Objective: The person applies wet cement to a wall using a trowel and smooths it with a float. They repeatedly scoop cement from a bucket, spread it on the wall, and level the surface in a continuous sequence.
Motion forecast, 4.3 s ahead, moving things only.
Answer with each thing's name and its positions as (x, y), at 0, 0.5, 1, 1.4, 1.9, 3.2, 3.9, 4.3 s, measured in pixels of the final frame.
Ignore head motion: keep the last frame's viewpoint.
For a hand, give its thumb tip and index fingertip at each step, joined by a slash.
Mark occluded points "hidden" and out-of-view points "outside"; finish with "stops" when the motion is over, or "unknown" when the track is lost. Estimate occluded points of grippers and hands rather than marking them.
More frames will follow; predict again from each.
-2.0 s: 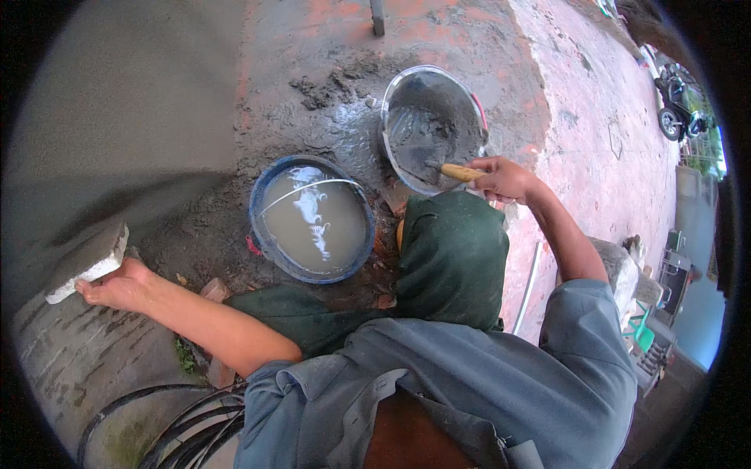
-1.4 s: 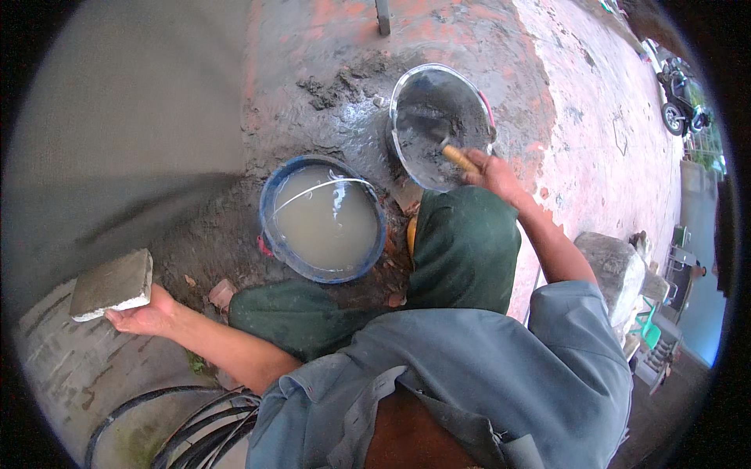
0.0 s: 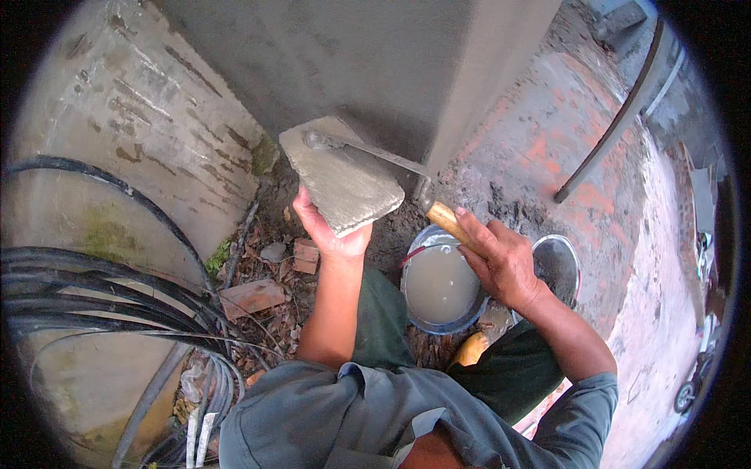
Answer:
trowel with wooden handle: (417, 182) (488, 207) (502, 221) (500, 219) (500, 217) (490, 222) stops
white foam float: (340, 176) (313, 128) (294, 14) outside outside outside outside outside
left hand: (298, 186)/(320, 153) (298, 131)/(301, 118) (289, 8)/(272, 9) outside outside outside outside outside
right hand: (469, 252)/(463, 213) (520, 269)/(519, 234) (527, 277)/(529, 247) (528, 276)/(529, 246) (526, 270)/(527, 241) (521, 272)/(520, 243) (525, 277)/(524, 248) (522, 271)/(521, 243)

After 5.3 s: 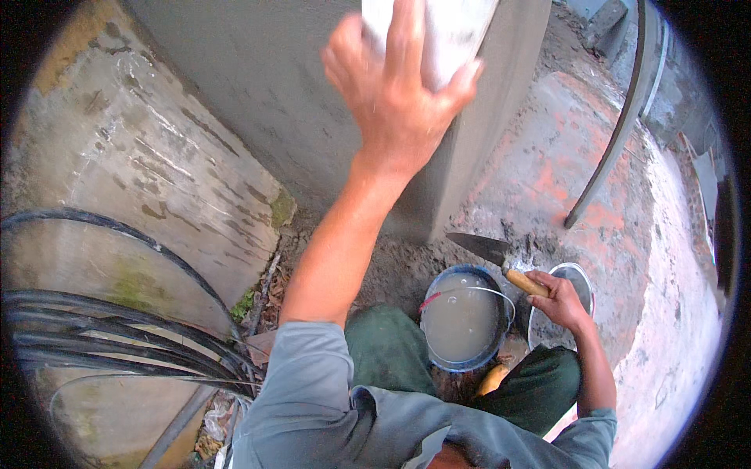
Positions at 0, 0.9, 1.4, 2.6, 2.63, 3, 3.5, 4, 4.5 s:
trowel with wooden handle: (505, 260) (512, 266) (519, 270) (584, 302) (585, 302) (579, 296) (581, 300) (573, 284) (571, 283)
white foam float: (428, 29) (285, 139) (250, 117) (338, 215) (346, 218) (322, 198) (381, 225) (350, 162) (326, 176)
left hand: (431, 64)/(374, 7) (286, 120)/(258, 131) (232, 91)/(203, 93) (337, 210)/(337, 211) (344, 213)/(345, 213) (323, 195)/(310, 199) (372, 217)/(378, 219) (380, 171)/(328, 163) (338, 174)/(305, 174)
right hand: (533, 304)/(532, 276) (541, 307)/(540, 281) (549, 310)/(546, 285) (597, 347)/(604, 325) (597, 346)/(603, 324) (596, 338)/(601, 318) (597, 342)/(602, 322) (589, 329)/(593, 308) (588, 329)/(591, 305)

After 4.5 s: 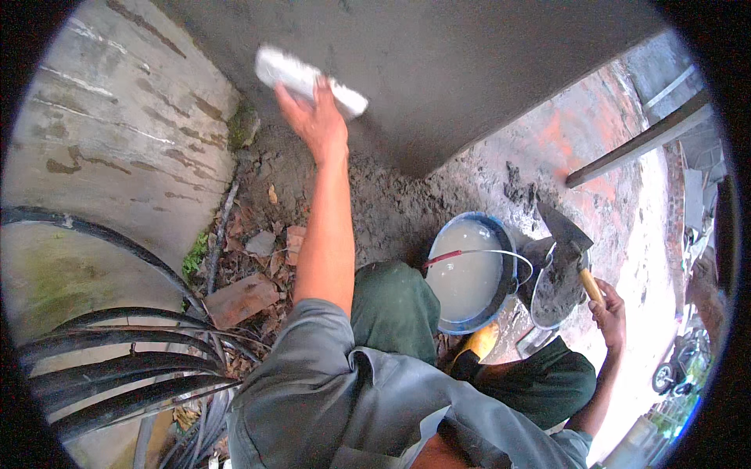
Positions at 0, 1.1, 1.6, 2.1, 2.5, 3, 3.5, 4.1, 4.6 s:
trowel with wooden handle: (580, 253) (582, 250) (588, 246) (633, 218) (631, 219) (536, 226) (453, 236) (515, 200) (601, 165)
white foam float: (311, 81) (316, 76) (393, 151) (424, 36) (405, 159) (249, 80) (213, 187) (222, 201) (228, 225)
blue bucket of water: (469, 273) (469, 273) (469, 273) (469, 273) (469, 273) (469, 273) (463, 278) (499, 263) (533, 225)
left hand: (331, 79)/(279, 79) (323, 73)/(297, 74) (369, 133)/(388, 139) (460, 44)/(377, 21) (390, 145)/(400, 152) (241, 75)/(244, 78) (199, 188)/(206, 181) (206, 206)/(213, 195) (219, 229)/(218, 214)
right hand: (590, 305)/(595, 281) (592, 304)/(596, 280) (595, 297)/(599, 277) (612, 281)/(607, 274) (615, 282)/(610, 275) (565, 311)/(567, 286) (511, 297)/(509, 275) (553, 278)/(551, 256) (591, 245)/(591, 231)

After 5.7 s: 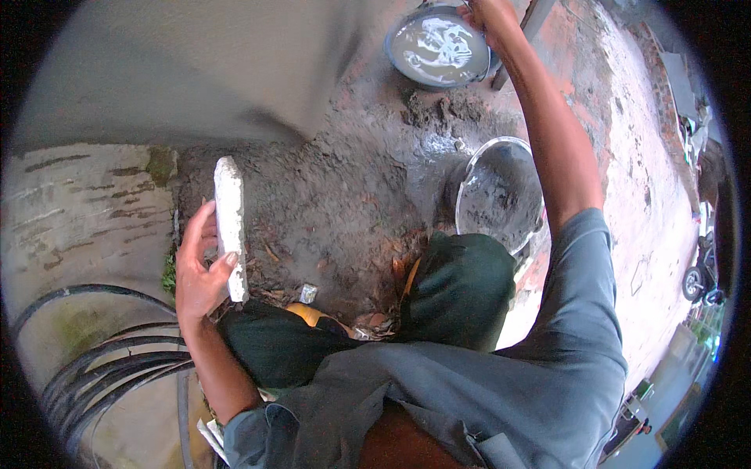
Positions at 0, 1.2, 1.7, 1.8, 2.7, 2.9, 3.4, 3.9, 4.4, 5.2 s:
trowel with wooden handle: hidden (488, 232) (492, 241) (482, 237) (462, 234) (474, 239) (494, 187) (301, 178) (448, 109) (487, 115)
white foam float: (230, 229) (267, 222) (280, 206) (286, 206) (307, 193) (305, 192) (317, 214) (265, 208) (260, 164) (161, 124)
left hand: (236, 256)/(214, 202) (268, 229)/(261, 198) (280, 213)/(275, 183) (288, 213)/(282, 183) (303, 199)/(302, 170) (302, 198)/(304, 169) (300, 223)/(311, 201) (246, 232)/(255, 202) (245, 179)/(251, 158) (146, 130)/(152, 123)
right hand: outside (509, 265)/(512, 247) (504, 260)/(511, 259) (495, 262)/(503, 259) (495, 258)/(493, 265) (507, 262)/(501, 265) (541, 223)/(522, 216) (374, 219)/(353, 183) (485, 204)/(489, 163) (511, 191)/(514, 164)

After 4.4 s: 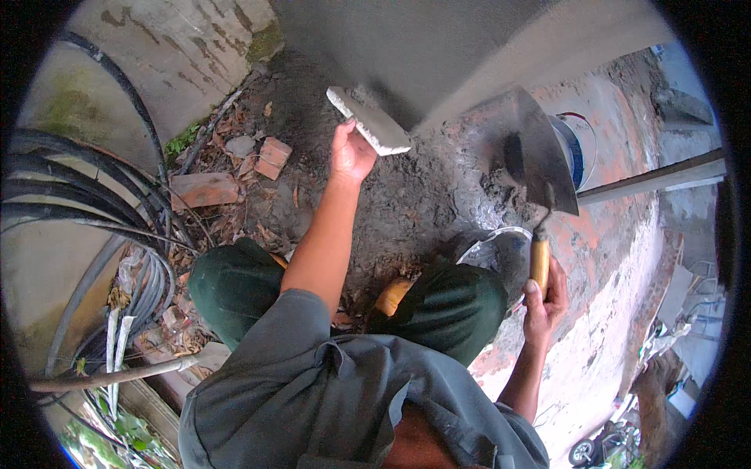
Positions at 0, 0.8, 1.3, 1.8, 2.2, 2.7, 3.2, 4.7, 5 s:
trowel with wooden handle: (547, 205) (551, 224) (548, 204) (539, 211) (536, 210) (527, 207) (524, 210) (562, 292) (561, 289)
white foam float: (368, 120) (337, 12) outside outside outside outside outside outside (368, 77)
left hand: (348, 120)/(362, 108) (326, 2)/(328, 3) unknown
right hand: (527, 281)/(544, 257) (533, 285)/(543, 268) (533, 258)/(543, 242) (525, 256)/(532, 244) (521, 253)/(527, 243) (512, 249)/(519, 244) (510, 249)/(515, 248) (536, 299)/(530, 306) (535, 296)/(530, 303)

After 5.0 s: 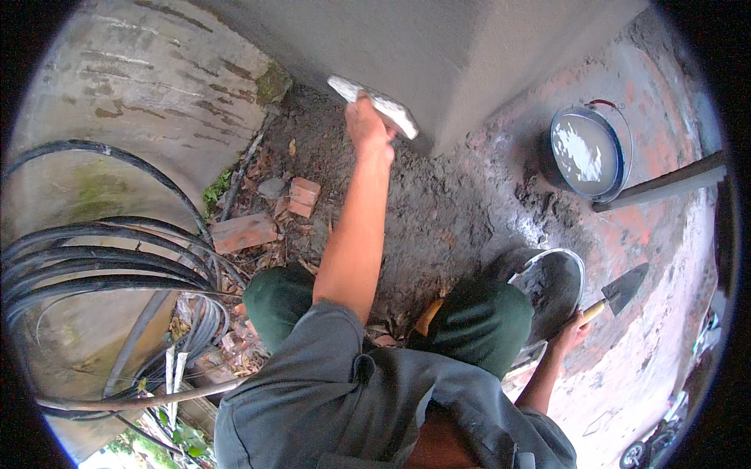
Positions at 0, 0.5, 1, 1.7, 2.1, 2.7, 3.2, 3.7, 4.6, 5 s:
white foam float: (373, 106) (341, 91) (317, 72) (374, 114) (364, 49) (331, 32) outside (388, 123) (380, 151) (393, 151)
left hand: (364, 94)/(367, 97) (336, 83)/(330, 84) (310, 70)/(314, 69) (373, 109)/(368, 107) (395, 61)/(310, 42) (347, 45)/(296, 39) outside (375, 115)/(382, 118) (375, 148)/(377, 144) (386, 147)/(390, 145)

